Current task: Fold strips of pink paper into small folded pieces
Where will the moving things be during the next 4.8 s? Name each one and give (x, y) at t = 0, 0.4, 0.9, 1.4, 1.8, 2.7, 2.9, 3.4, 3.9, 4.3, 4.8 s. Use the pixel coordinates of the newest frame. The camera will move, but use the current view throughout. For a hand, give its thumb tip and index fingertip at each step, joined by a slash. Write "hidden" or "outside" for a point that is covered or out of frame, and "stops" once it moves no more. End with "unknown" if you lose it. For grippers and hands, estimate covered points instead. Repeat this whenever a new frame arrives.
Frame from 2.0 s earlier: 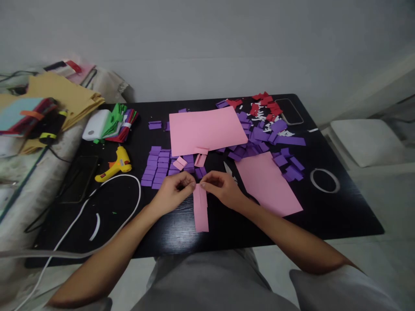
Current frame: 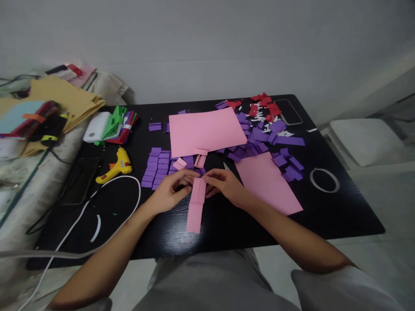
pink paper strip: (196, 204) (196, 200) (200, 192) (199, 190) (199, 189) (199, 207) (196, 205) (197, 208) (200, 209) (201, 203) (204, 209)
left hand: (193, 188)/(200, 177) (195, 181)/(194, 180) (194, 179)/(186, 173) (198, 184)/(197, 176) (197, 184)/(197, 177) (198, 181)/(197, 182) (195, 179)/(194, 182) (198, 182)/(197, 184) (197, 183)/(194, 186) (185, 175)/(183, 178) (192, 185)/(190, 187)
right hand: (201, 179)/(202, 181) (202, 176)/(200, 180) (200, 182)/(202, 181) (200, 184)/(202, 178) (202, 183)/(201, 179) (201, 179)/(202, 178) (197, 187)/(200, 184) (196, 192)/(198, 187) (200, 184)/(200, 187) (203, 179)/(204, 183) (202, 182)/(203, 187)

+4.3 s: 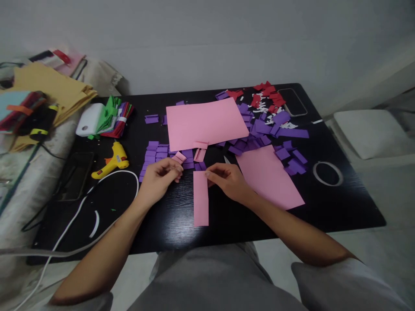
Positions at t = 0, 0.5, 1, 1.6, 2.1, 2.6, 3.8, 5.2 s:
pink paper strip: (201, 198) (204, 204) (200, 197) (211, 190) (200, 171) (196, 172) (198, 180) (198, 170)
left hand: (184, 170)/(182, 172) (191, 180)/(190, 182) (193, 182)/(198, 168) (192, 176)/(193, 170) (195, 182)/(195, 172) (193, 174)/(192, 169) (196, 178)/(198, 175) (192, 177)/(195, 175)
right hand: (203, 174)/(204, 177) (202, 177)/(203, 182) (202, 172)/(203, 175) (203, 179)/(198, 163) (199, 179)/(202, 169) (199, 180)/(202, 171) stops

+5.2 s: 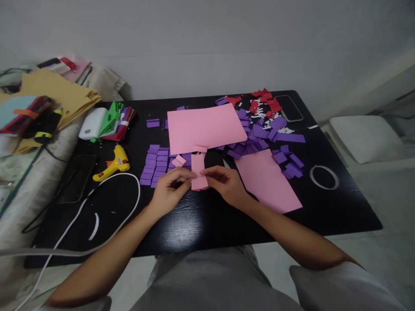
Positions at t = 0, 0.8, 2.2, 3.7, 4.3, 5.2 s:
pink paper strip: (198, 173) (199, 175) (196, 181) stops

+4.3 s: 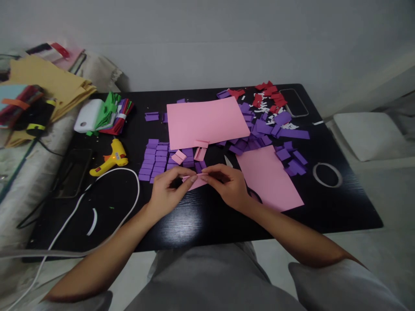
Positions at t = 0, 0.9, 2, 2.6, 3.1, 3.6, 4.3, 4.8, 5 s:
pink paper strip: (196, 181) (196, 179) (199, 192) (199, 192) (200, 193) (199, 191) (200, 192) (207, 182) (201, 181)
left hand: (195, 177)/(195, 174) (192, 174)/(192, 177) (196, 178)/(195, 181) (196, 178)/(195, 183) (197, 180)/(196, 184) (195, 179)/(195, 182) (196, 180)/(196, 182) (186, 173)/(185, 178) (189, 173)/(191, 168)
right hand: (200, 177)/(201, 173) (198, 179)/(201, 176) (198, 180)/(200, 182) (200, 179)/(200, 182) (202, 182)/(203, 183) (203, 179)/(204, 180) (201, 180)/(202, 183) (208, 170)/(208, 173) (205, 169)/(206, 171)

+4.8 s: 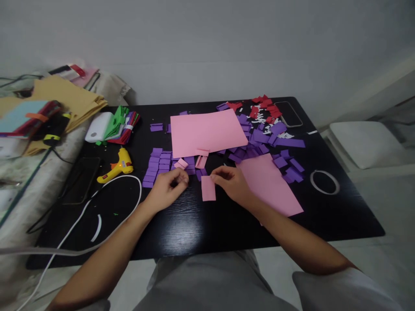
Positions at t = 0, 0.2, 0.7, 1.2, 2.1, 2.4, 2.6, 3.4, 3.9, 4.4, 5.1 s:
pink paper strip: (208, 188) (203, 187) (201, 188) (199, 184) (198, 186) (199, 188) (197, 179) (200, 182) (203, 188) (200, 177) (199, 176)
left hand: (188, 180)/(188, 184) (191, 180)/(193, 175) (195, 179)/(195, 180) (193, 174)/(190, 174) (194, 177)/(190, 176) (195, 178)/(191, 180) (192, 176)/(189, 175) (193, 183)/(197, 180) (199, 191)/(204, 187) (198, 183)/(195, 187) (199, 186)/(196, 178)
right hand: (209, 177)/(209, 180) (206, 176)/(207, 178) (204, 174)/(201, 176) (201, 187)/(203, 174) (199, 190)/(196, 185) (201, 187)/(198, 186) (202, 185)/(206, 174) (205, 182)/(203, 175) (204, 181)/(202, 175) (202, 184)/(201, 183) (203, 184)/(203, 179)

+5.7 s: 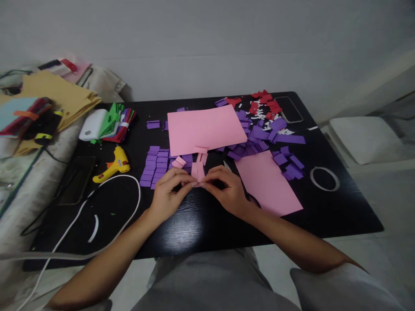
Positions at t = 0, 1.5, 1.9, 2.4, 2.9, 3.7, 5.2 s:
pink paper strip: (198, 176) (202, 196) (203, 201) (201, 196) (196, 199) (199, 202) (203, 202)

